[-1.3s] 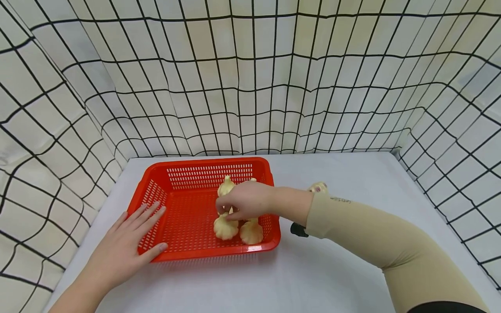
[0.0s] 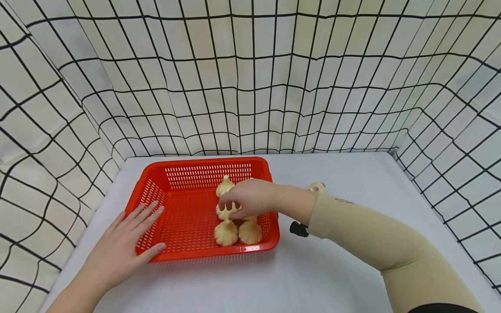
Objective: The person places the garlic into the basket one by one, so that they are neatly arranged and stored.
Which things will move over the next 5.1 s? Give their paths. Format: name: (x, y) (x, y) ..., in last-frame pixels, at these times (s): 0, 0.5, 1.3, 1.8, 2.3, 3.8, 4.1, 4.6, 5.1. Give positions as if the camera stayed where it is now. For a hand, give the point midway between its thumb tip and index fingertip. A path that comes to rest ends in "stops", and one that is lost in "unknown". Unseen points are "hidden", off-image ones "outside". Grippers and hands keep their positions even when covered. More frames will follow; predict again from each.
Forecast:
white garlic bulb: (317, 187) (317, 187) (317, 187) (317, 187) (314, 195) (320, 197) (322, 198) (324, 202) (326, 202)
right hand: (217, 215) (233, 201) (281, 193) (302, 193) (304, 193) (310, 195) (311, 196) (312, 198) (317, 196)

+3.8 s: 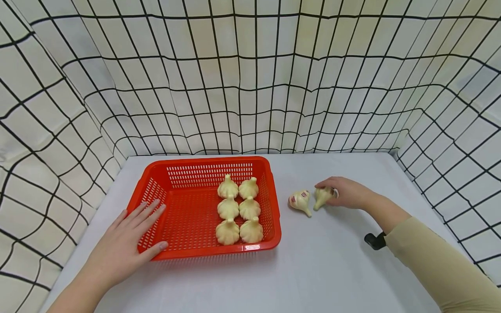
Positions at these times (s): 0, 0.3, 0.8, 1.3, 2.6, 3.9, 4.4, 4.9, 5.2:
white garlic bulb: (323, 196) (324, 197) (326, 200) (328, 200) (327, 200) (328, 190) (311, 173) (278, 161) (255, 159)
right hand: (311, 194) (312, 196) (313, 198) (318, 196) (315, 194) (315, 181) (300, 164) (268, 150) (244, 148)

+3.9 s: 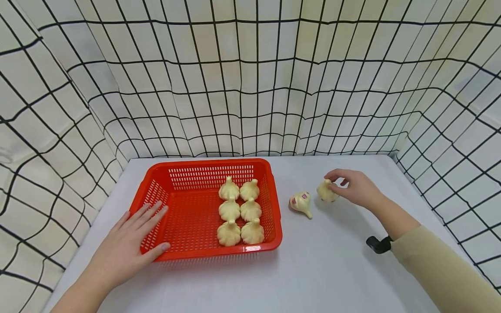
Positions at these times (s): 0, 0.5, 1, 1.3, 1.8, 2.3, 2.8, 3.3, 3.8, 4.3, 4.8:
white garlic bulb: (328, 191) (311, 174) (279, 162) (256, 161) (222, 171) (205, 182) (205, 190) (208, 193) stops
right hand: (316, 183) (301, 166) (269, 152) (245, 150) (211, 161) (193, 171) (196, 180) (201, 185) (200, 182) (200, 169) (218, 162)

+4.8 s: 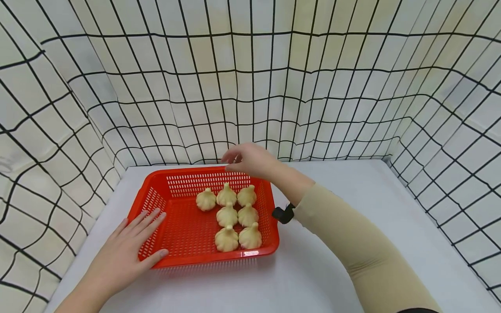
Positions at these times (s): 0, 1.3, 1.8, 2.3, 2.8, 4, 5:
white garlic bulb: (296, 207) (296, 207) (298, 207) (297, 207) (298, 207) (305, 212) (301, 213)
right hand: (215, 167) (291, 202) (288, 202) (285, 203) (284, 205) (291, 213) (285, 214)

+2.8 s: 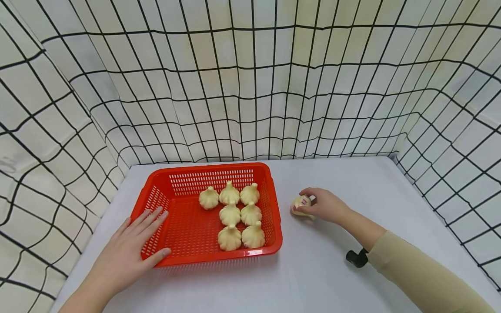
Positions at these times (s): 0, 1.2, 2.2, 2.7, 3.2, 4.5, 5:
right hand: (288, 203) (294, 212) (288, 213) (293, 209) (299, 204) (294, 203) (289, 187)

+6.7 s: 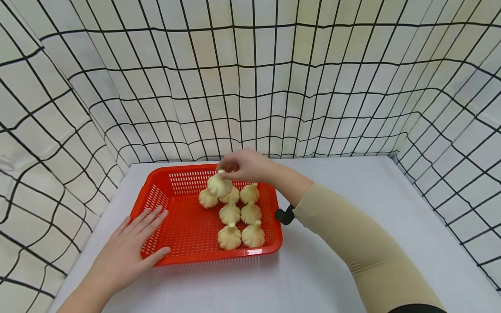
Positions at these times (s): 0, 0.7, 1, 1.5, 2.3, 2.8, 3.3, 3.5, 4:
white garlic bulb: (219, 184) (205, 207) (206, 214) stops
right hand: (211, 176) (193, 198) (195, 203) (196, 207) (197, 202) (202, 193) (222, 180) (237, 179) (270, 183)

